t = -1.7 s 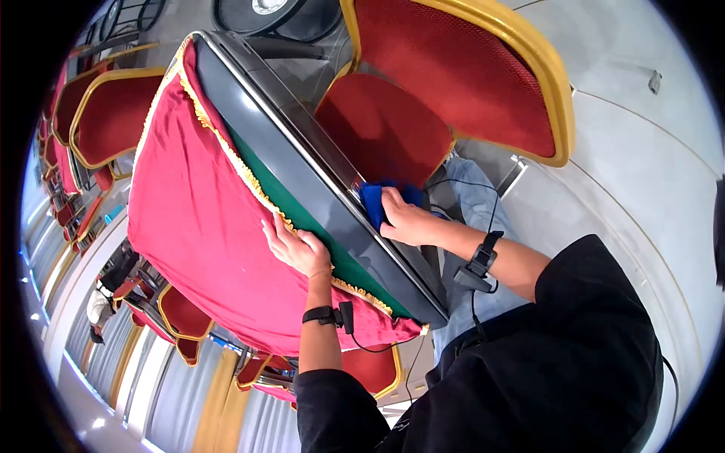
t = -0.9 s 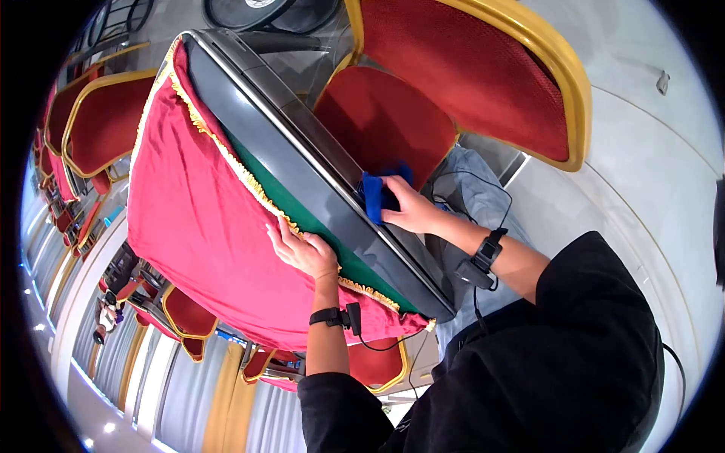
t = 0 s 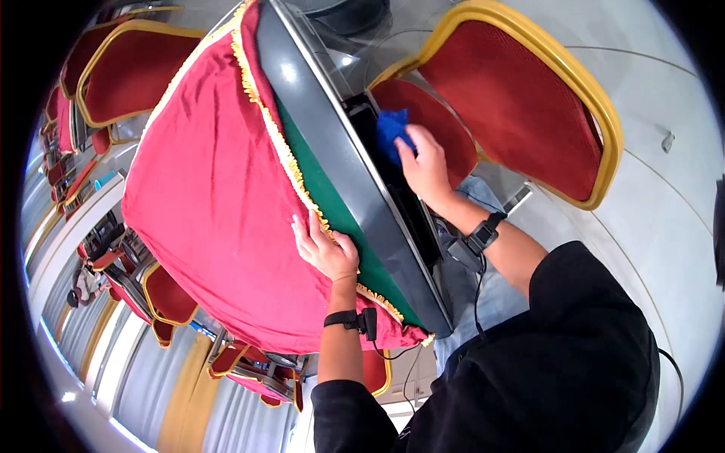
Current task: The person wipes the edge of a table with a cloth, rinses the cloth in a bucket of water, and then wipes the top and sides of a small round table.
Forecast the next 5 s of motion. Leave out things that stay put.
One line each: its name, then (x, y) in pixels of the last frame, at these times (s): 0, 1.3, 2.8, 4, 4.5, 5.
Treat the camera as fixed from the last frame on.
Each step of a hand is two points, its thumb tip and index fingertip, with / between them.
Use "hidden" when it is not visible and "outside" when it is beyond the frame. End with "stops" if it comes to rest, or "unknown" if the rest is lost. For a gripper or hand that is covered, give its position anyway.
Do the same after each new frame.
blue cleaning cloth: (392, 133) (372, 124) (431, 217) (409, 173) (268, 5) (439, 280)
red tablecloth with gold trim: (221, 210) (232, 227) (223, 225) (223, 219) (232, 214) (247, 247)
dark table drawer: (397, 187) (399, 188) (395, 166) (398, 188) hidden hidden
left hand: (335, 235)/(311, 214) (329, 236)/(305, 216) (332, 238)/(305, 219) (331, 236)/(308, 216) (330, 236)/(306, 214) (331, 242)/(305, 227)
right hand: (396, 145)/(401, 130) (379, 159)/(367, 147) (416, 223)/(398, 226) (430, 153)/(401, 148) outside (428, 261)/(415, 264)

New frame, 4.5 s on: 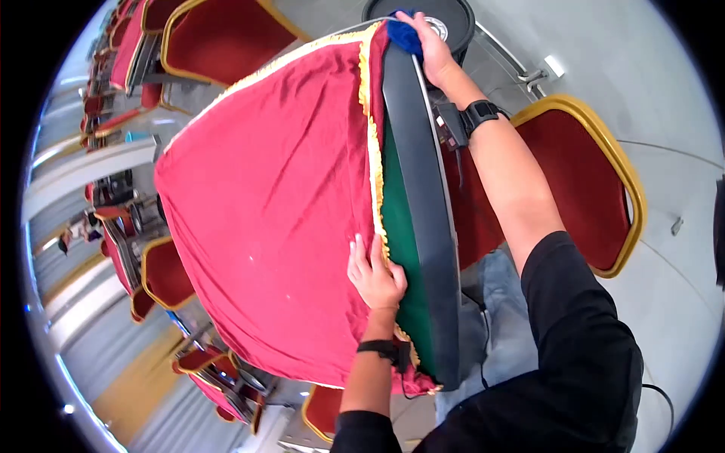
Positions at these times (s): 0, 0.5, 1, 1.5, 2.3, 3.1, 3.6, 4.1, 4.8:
blue cleaning cloth: (403, 35) (464, 332) (487, 332) (535, 311) (688, 188) hidden hidden (660, 110) (412, 21)
red tablecloth with gold trim: (283, 215) (284, 253) (281, 309) (279, 272) (292, 296) (303, 269) (303, 269) (303, 269) (277, 213)
left hand: (388, 263)/(375, 235) (394, 268)/(374, 246) (427, 393)/(413, 393) (443, 404)/(437, 403) (456, 371)/(425, 373) (635, 343)/(634, 331) (634, 341)/(622, 331) (626, 312)/(614, 302) (429, 12)/outside
right hand: (420, 13)/(394, 16) (461, 311)/(445, 313) (487, 303)/(486, 306) (390, 46)/(369, 35) unknown

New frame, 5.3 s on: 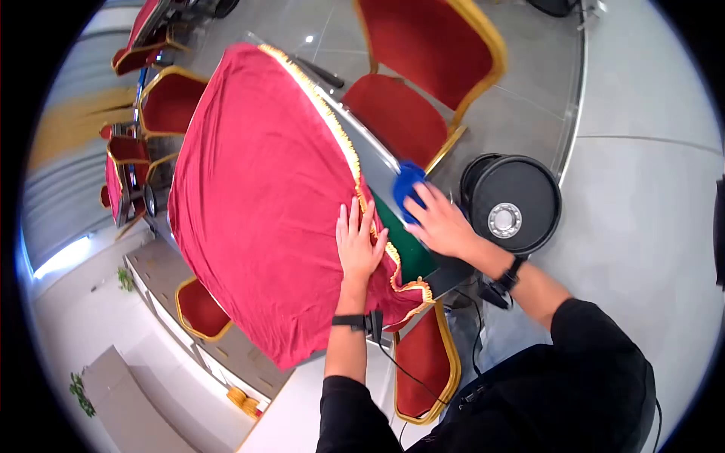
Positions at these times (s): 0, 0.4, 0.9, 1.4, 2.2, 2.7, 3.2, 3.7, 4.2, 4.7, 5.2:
blue cleaning cloth: (409, 188) (272, 96) (336, 156) (374, 201) (261, 77) (261, 55) (388, 135) (330, 68) (354, 108) (335, 93) (374, 125)
red tablecloth with gold trim: (272, 204) (274, 220) (283, 218) (272, 228) (258, 207) (249, 203) (251, 212) (250, 204) (252, 205) (255, 207) (248, 206)
left hand: (379, 230)/(367, 205) (328, 239)/(304, 233) (331, 236)/(300, 234) (373, 276)/(352, 258) (280, 181)/(258, 171) (281, 185)/(256, 178) (281, 183)/(258, 175) (282, 182)/(261, 174) unknown
right hand: (410, 229)/(407, 200) (267, 119)/(263, 95) (353, 185)/(352, 158) (403, 228)/(385, 201) (262, 89)/(261, 67) (257, 52)/(256, 43) (365, 128)/(371, 124) (341, 90)/(333, 73) (338, 103)/(329, 101) (347, 100)/(341, 96) (372, 119)/(371, 137)

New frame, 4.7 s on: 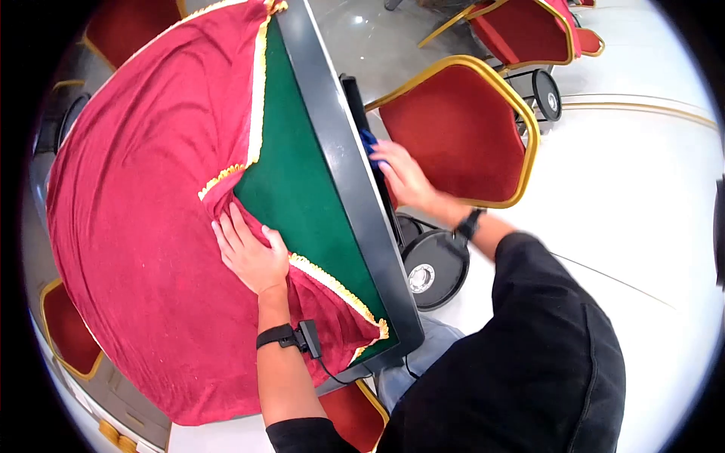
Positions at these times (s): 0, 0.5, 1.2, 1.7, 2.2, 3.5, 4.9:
blue cleaning cloth: (370, 149) (391, 204) (399, 213) (388, 208) (427, 192) (397, 203) (494, 342)
red tablecloth with gold trim: (159, 215) (154, 210) (150, 219) (146, 226) (150, 231) (148, 237) (229, 326)
dark table drawer: (373, 159) (378, 168) (376, 152) (376, 152) (376, 152) (383, 192) hidden
left hand: (262, 227)/(233, 203) (266, 228)/(238, 206) (271, 228)/(243, 205) (269, 227)/(241, 205) (270, 229)/(243, 206) (276, 225)/(250, 206) (412, 377)/(416, 354)
right hand: (382, 167)/(376, 157) (398, 200)/(376, 210) (406, 218)/(397, 210) (342, 88)/(321, 103) (447, 166)/(433, 161) (400, 234)/(389, 207) (513, 332)/(509, 328)

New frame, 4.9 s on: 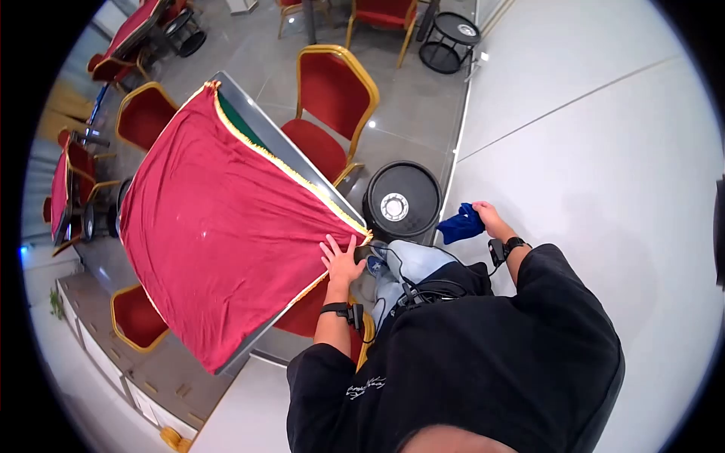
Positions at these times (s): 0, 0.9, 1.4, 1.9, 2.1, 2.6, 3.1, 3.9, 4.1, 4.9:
blue cleaning cloth: (460, 224) (482, 215) (482, 81) (457, 50) (461, 48) (444, 15) (413, 5) (243, 38) (222, 60) (237, 53)
red tablecloth with gold trim: (221, 232) (227, 228) (222, 198) (209, 179) (209, 179) (209, 179) (199, 186) (205, 202) (200, 195) (205, 198)
left hand: (363, 263)/(353, 235) (355, 257)/(348, 236) (351, 236)/(343, 239) (391, 111)/(387, 121) (379, 59)/(371, 68) (285, 59)/(285, 67) (232, 75)/(216, 82) (262, 106)/(260, 117) (261, 144)/(250, 153) (293, 109)/(290, 118)
right hand: (473, 205)/(470, 204) (492, 193)/(491, 188) (488, 65)/(482, 63) (459, 40)/(453, 41) (446, 30)/(442, 32) (452, 6)/(447, 6) (406, 4)/(406, 8) (234, 43)/(235, 45) (214, 66)/(216, 65) (234, 56)/(233, 57)

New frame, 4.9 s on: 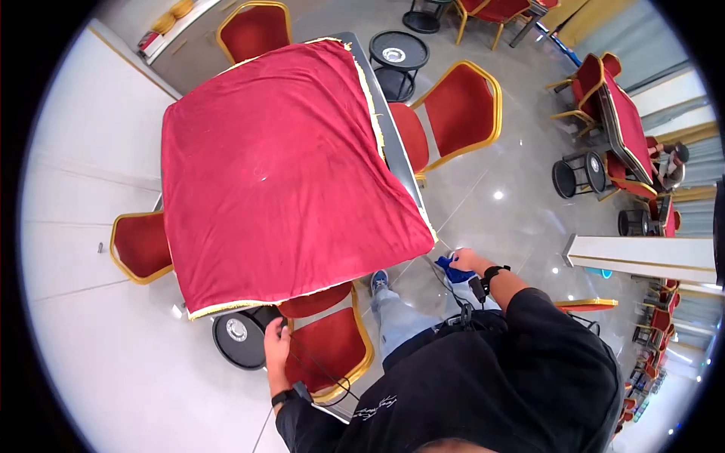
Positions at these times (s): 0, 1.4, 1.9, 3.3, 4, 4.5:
blue cleaning cloth: (453, 268) (556, 140) (463, 36) (380, 26) (601, 161) (552, 90)
red tablecloth with gold trim: (289, 181) (289, 181) (289, 148) (371, 160) stops
left hand: (286, 329)/(281, 320) (434, 179)/(416, 171) (396, 143)/(378, 144) (553, 163)/(552, 166) (607, 147)/(617, 160) (552, 98)/(548, 97)
right hand: (450, 264)/(454, 260) (561, 129)/(560, 129) (431, 24)/(432, 18) (357, 28)/(360, 25) (601, 160)/(603, 166) (585, 157)/(582, 161)

